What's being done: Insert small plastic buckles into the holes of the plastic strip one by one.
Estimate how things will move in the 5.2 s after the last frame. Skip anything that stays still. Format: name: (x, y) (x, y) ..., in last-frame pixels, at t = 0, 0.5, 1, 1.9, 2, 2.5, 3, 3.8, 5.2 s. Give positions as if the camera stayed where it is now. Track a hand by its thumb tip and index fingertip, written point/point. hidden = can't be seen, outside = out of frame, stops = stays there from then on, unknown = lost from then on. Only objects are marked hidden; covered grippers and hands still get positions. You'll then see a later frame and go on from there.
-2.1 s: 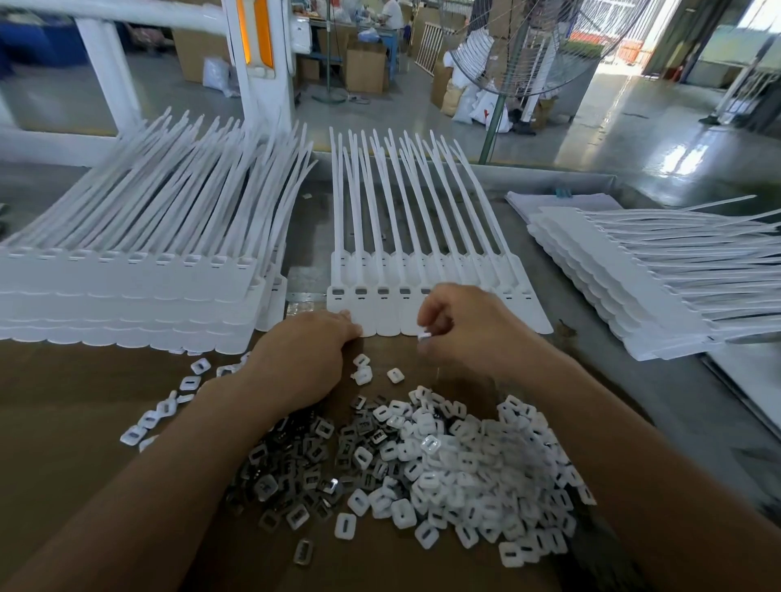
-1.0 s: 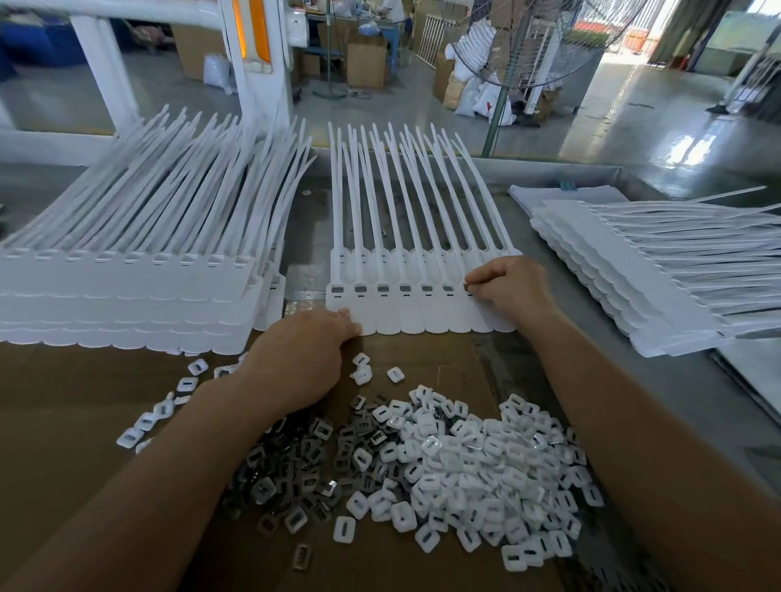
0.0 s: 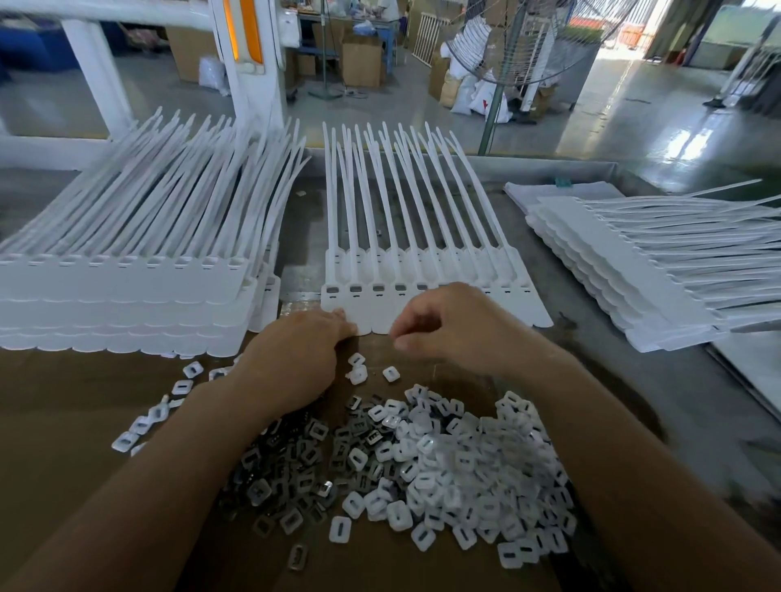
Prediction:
small metal clip: hidden hidden (370, 381) (435, 343) (433, 336) (458, 328) (484, 286) stops
right hand: (383, 345)/(382, 344) (345, 431)/(337, 415) (368, 383)/(365, 382) (432, 361)/(428, 340) (435, 358)/(429, 339) (458, 327)/(447, 321) (480, 280)/(478, 275) (489, 282)/(483, 275) (429, 356)/(422, 350)

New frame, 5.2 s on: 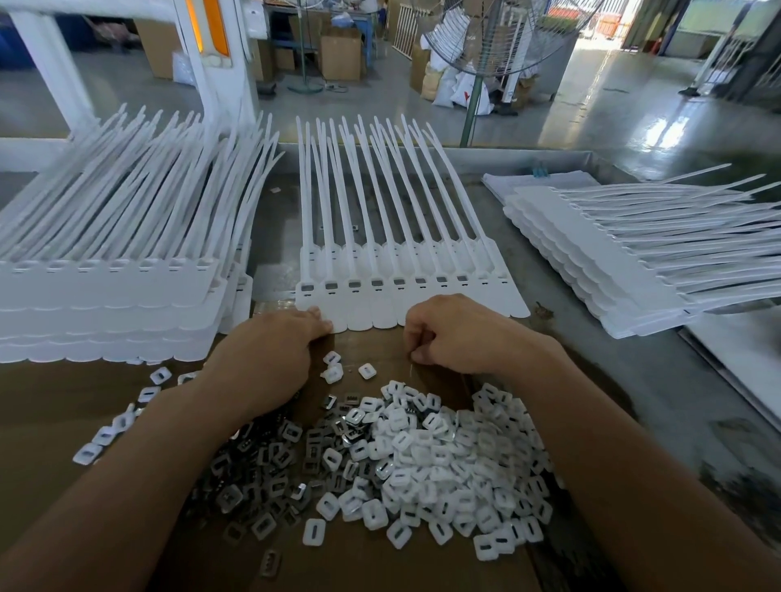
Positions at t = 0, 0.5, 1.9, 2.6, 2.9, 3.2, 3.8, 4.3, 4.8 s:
small metal clip: (412, 356) (473, 272) (483, 275) stops
small metal clip: hidden hidden hidden hidden hidden hidden (405, 302) (502, 273) (499, 275)
right hand: (407, 350)/(400, 345) (479, 270)/(465, 269) (493, 274)/(475, 264) (370, 352)/(363, 354) (333, 393)/(332, 388) (339, 387)/(340, 391) (398, 307)/(398, 299) (507, 270)/(498, 263) (502, 272)/(496, 266)

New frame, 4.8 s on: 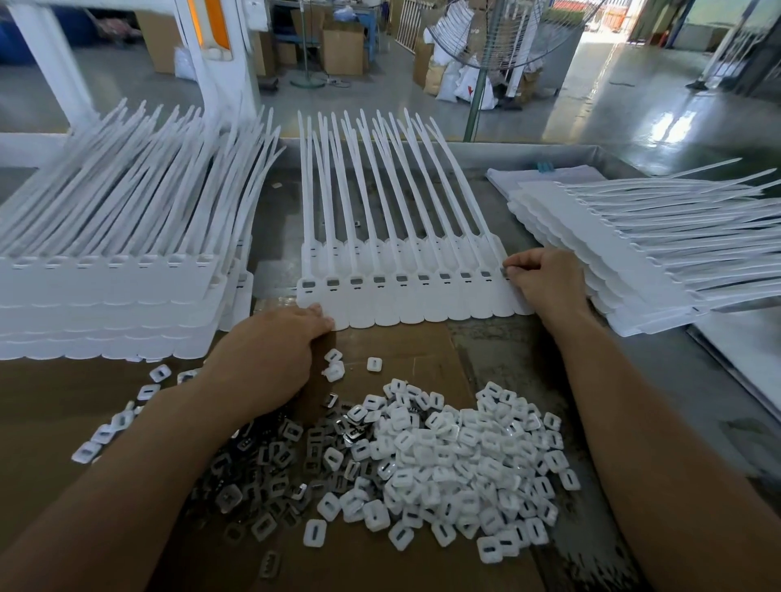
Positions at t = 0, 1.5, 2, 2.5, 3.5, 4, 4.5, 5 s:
white plastic buckle: hidden hidden hidden hidden (417, 350) (417, 334) (405, 319) (324, 271)
right hand: (507, 266)/(501, 261) (507, 263)/(508, 254) (505, 273)/(506, 259) (463, 280)/(462, 269) (409, 348)/(416, 343) (408, 331)/(414, 324) (395, 304)/(399, 315) (326, 267)/(318, 265)

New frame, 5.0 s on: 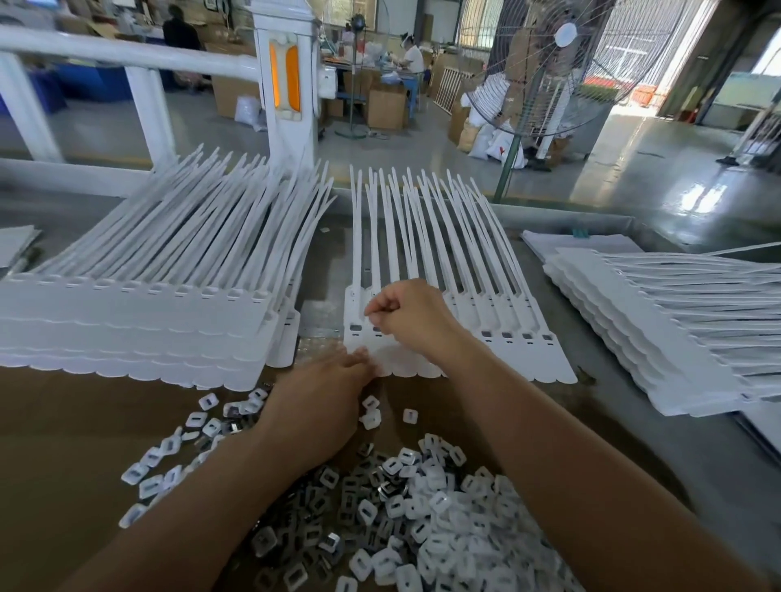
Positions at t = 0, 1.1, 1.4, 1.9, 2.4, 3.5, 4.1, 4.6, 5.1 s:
white plastic buckle: (367, 319) (354, 328) stops
white plastic buckle: hidden hidden hidden (457, 456) hidden (379, 324) (378, 328) stops
right hand: (369, 314)/(361, 312) (358, 313)/(358, 310) (358, 326)/(353, 320) (438, 449)/(439, 439) (447, 436)/(452, 437) (388, 324)/(386, 329) (382, 320)/(379, 321) (375, 321)/(381, 319) (397, 382)/(389, 371)

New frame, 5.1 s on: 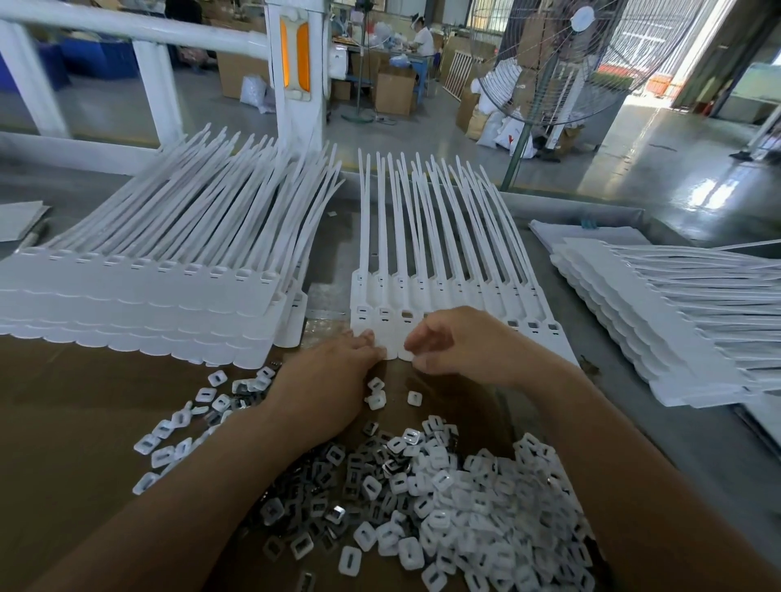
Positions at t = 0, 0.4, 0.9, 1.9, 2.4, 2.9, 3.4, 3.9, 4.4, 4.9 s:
white plastic buckle: hidden (429, 427) (432, 362) (405, 313) stops
white plastic buckle: hidden hidden (459, 433) (459, 433) (459, 433) (459, 433) (459, 433) (459, 415) (450, 332) (429, 311)
right hand: (404, 364)/(396, 353) (416, 431)/(421, 419) (426, 365)/(423, 365) (406, 309)/(401, 311) (408, 305)/(408, 303) (400, 308)/(405, 303) (443, 421)/(440, 414) (444, 407)/(454, 408) (441, 336)/(442, 329) (429, 307)/(421, 305)

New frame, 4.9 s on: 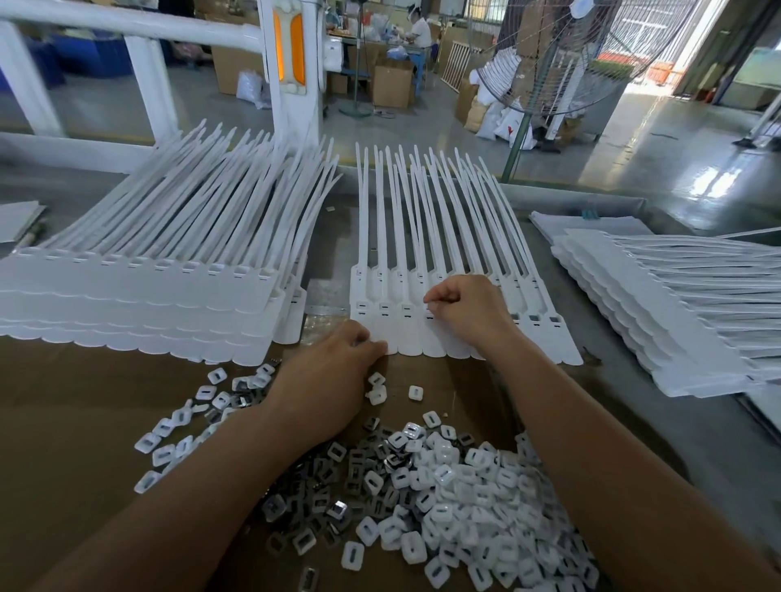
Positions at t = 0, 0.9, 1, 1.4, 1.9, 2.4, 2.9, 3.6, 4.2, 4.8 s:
white plastic buckle: hidden (446, 432) (446, 432) (446, 432) (446, 432) (444, 430) (446, 424) (460, 343) (451, 308) (449, 311)
right hand: (428, 301)/(420, 300) (424, 304)/(415, 300) (424, 304)/(417, 295) (429, 307)/(425, 306) (430, 321)/(423, 306) (431, 423)/(433, 415) (434, 432)/(443, 417) (454, 345)/(458, 346) (452, 301)/(447, 304) (447, 305)/(444, 307)

